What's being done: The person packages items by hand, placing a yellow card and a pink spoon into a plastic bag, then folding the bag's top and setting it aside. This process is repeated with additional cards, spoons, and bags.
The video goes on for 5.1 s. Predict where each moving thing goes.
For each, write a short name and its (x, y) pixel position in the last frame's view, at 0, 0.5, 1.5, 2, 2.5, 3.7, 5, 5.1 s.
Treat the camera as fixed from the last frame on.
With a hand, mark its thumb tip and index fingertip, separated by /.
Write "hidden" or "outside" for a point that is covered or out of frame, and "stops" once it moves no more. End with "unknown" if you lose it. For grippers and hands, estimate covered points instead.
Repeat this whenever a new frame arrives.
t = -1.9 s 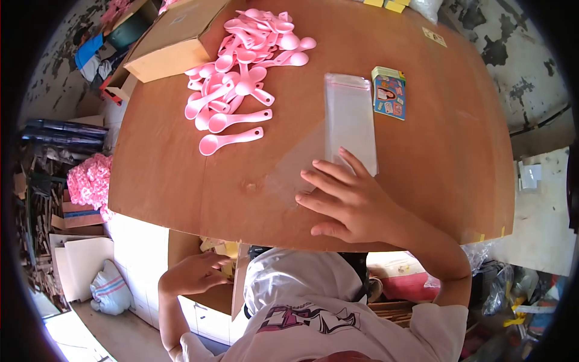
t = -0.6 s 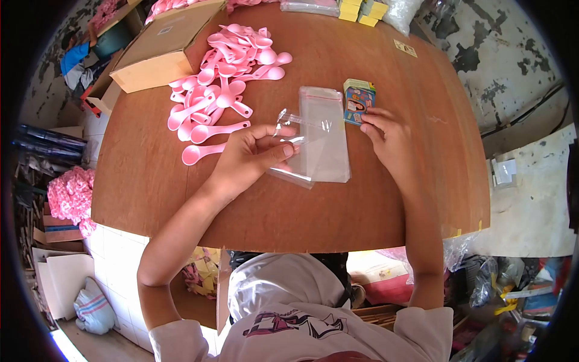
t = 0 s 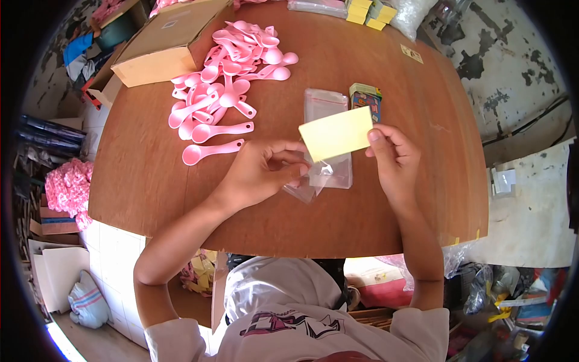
clear plastic bag: (308, 174) (314, 168) (322, 188) (326, 183) (299, 187) (282, 180) (292, 187) (294, 187)
yellow-backed printed card: (337, 134) (305, 172) (314, 197) (316, 191) (285, 198) (269, 191) (278, 199) (278, 201)
pink plastic spoon: (211, 150) (211, 150) (211, 150) (211, 150) (211, 150) (365, 88) (305, 170) (307, 175)
left hand: (302, 169)/(307, 149) (306, 163)/(311, 143) (349, 157)/(352, 145) (363, 151)/(362, 138) (310, 193)/(318, 146) (298, 190)/(308, 138) (307, 199)/(315, 143) (309, 197)/(316, 139)
right hand: (374, 129)/(369, 124) (338, 158)/(335, 152) (341, 174)/(337, 162) (346, 172)/(340, 162) (351, 152)/(344, 146) (396, 105)/(385, 98) (339, 146)/(339, 140) (335, 146)/(336, 139)

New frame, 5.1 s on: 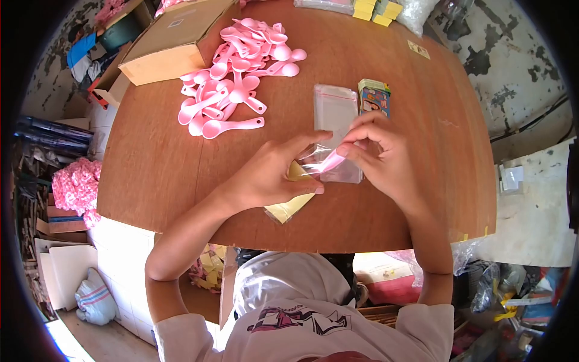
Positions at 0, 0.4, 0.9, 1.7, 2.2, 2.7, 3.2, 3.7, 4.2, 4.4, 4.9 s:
clear plastic bag: (306, 181) (329, 134) (330, 173) (305, 210) (304, 218) (317, 185) (318, 177) (330, 169) (328, 186) stops
yellow-backed printed card: (289, 195) (315, 147) (319, 189) (298, 227) (293, 234) (304, 209) (313, 196) (325, 192) stops
pink plastic spoon: (318, 169) (332, 131) (305, 172) (300, 196) (300, 206) (294, 183) (306, 167) (318, 163) stops
left hand: (320, 191)/(327, 133) (320, 176)/(306, 101) (309, 171)/(311, 113) (315, 171)/(329, 156) (312, 184)/(333, 171) (302, 151)/(317, 131) (303, 143)/(312, 122) (312, 151)/(319, 138) (306, 146)/(316, 144) (301, 152)/(315, 151) (303, 157)/(315, 154)
right hand: (345, 141)/(346, 133) (371, 102)/(368, 95) (364, 128)/(355, 118) (327, 158)/(333, 155) (339, 161)/(343, 158) (469, 108)/(460, 104) (348, 161)/(343, 147) (346, 154)/(341, 150) (355, 157)/(345, 153) (355, 163)/(346, 161) (357, 167)/(346, 166)

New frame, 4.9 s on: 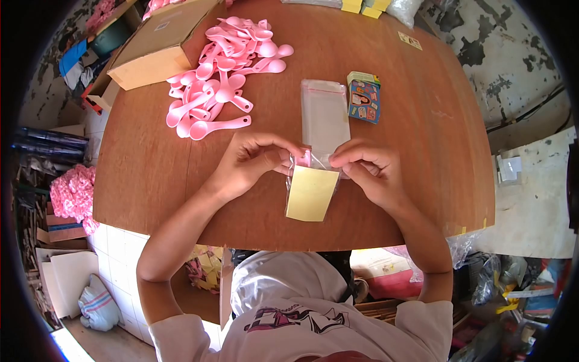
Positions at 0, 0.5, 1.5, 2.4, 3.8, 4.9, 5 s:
stack of clear plastic bags: (326, 127) (326, 127) (328, 129) (319, 166) (338, 143) (336, 136) (337, 136)
left hand: (289, 155)/(300, 150) (297, 171)/(302, 151) (246, 307)/(253, 288) (288, 164)/(269, 108) (304, 153)/(305, 123) (301, 143)/(305, 113) (302, 146)/(303, 114)
right hand: (346, 162)/(333, 161) (326, 176)/(332, 160) (327, 99)/(318, 70) (300, 132)/(291, 119) (371, 155)/(373, 144) (374, 141)/(371, 129) (376, 135)/(372, 122)

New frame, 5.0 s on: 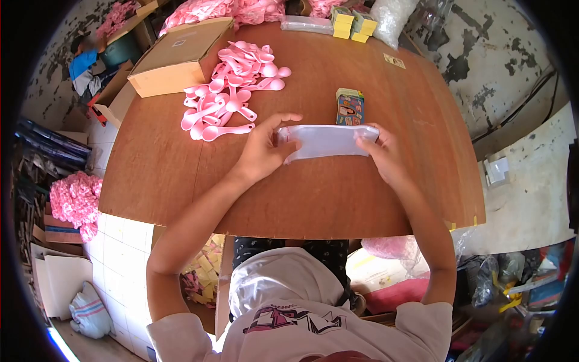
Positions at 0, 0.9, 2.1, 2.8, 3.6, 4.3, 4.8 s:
stack of clear plastic bags: (327, 141) (307, 108) stops
clear plastic bag: hidden hidden (310, 124) (303, 114) (301, 120) (295, 127) (309, 129)
yellow-backed printed card: (350, 110) (350, 110) (350, 110) (350, 107) (347, 101) (323, 120) (305, 133)
left hand: (297, 145)/(298, 119) outside (299, 123)/(312, 106) (302, 116)/(297, 92) (300, 118)/(295, 92) (313, 127)/(313, 87) (312, 128)/(315, 105)
right hand: (358, 136)/(355, 127) (309, 79)/(301, 68) (325, 128)/(326, 124) (361, 113)/(363, 111) (370, 100)/(372, 96) (345, 116)/(345, 111) (327, 135)/(323, 126)

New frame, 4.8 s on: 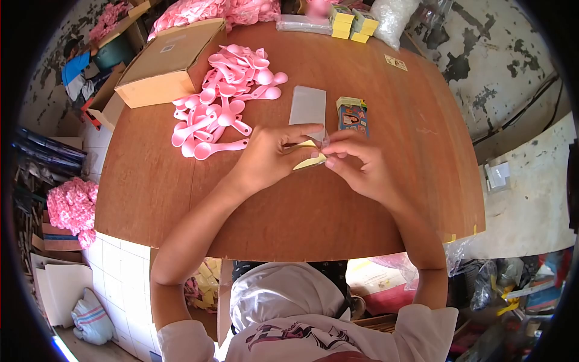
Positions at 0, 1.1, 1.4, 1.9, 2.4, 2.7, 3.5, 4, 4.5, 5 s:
clear plastic bag: (309, 150) (303, 182) (295, 189) (290, 201) (293, 199) (292, 186) (289, 200) (292, 197) (288, 200) (290, 219)
yellow-backed printed card: (305, 155) (292, 188) (281, 201) (270, 217) (272, 216) (273, 205) (279, 215) (281, 214) (282, 216) (278, 233)
pink plastic spoon: (219, 148) (219, 148) (219, 148) (218, 148) (294, 112) (363, 119) (312, 165) (310, 157) (298, 183) (306, 203)
left hand: (313, 149)/(316, 122) (339, 145)/(339, 143) (316, 193)/(324, 161) (301, 218)/(317, 192) (303, 214)/(315, 189) (304, 198)/(309, 174) (305, 195)/(313, 163) (303, 151)/(311, 162) (301, 156)/(314, 150) (303, 183)/(313, 164)
right hand: (329, 158)/(325, 148) (329, 175)/(321, 169) (331, 171)/(324, 167) (247, 144)/(243, 132) (324, 116)/(320, 112) (401, 116)/(390, 112) (324, 147)/(333, 134) (321, 131)/(329, 116) (311, 157)/(314, 149) (322, 163)/(326, 162)

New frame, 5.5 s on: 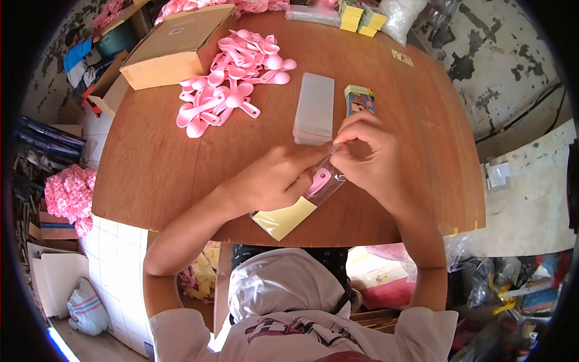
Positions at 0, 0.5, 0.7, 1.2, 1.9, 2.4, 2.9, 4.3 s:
clear plastic bag: (299, 201) (303, 206) (300, 207) (301, 210) (312, 201) (301, 211) (302, 211) (330, 122)
yellow-backed printed card: (284, 215) (288, 219) (287, 221) (288, 224) (296, 220) (290, 226) (289, 225) (316, 127)
pink plastic spoon: (312, 189) (317, 194) (315, 193) (317, 195) (321, 195) (315, 196) (316, 197) (338, 122)
left hand: (303, 169)/(335, 144) (307, 176)/(333, 144) (306, 179)/(327, 150) (308, 181)/(319, 170) (312, 174)/(336, 145) (307, 185)/(324, 166) (303, 187)/(330, 163) (323, 173)/(307, 94)
right hand: (341, 144)/(344, 143) (338, 160)/(345, 151) (336, 156)/(341, 150) (337, 159)/(339, 154) (357, 164)/(359, 158) (335, 169)/(337, 162) (344, 161)/(341, 159) (357, 112)/(353, 108)

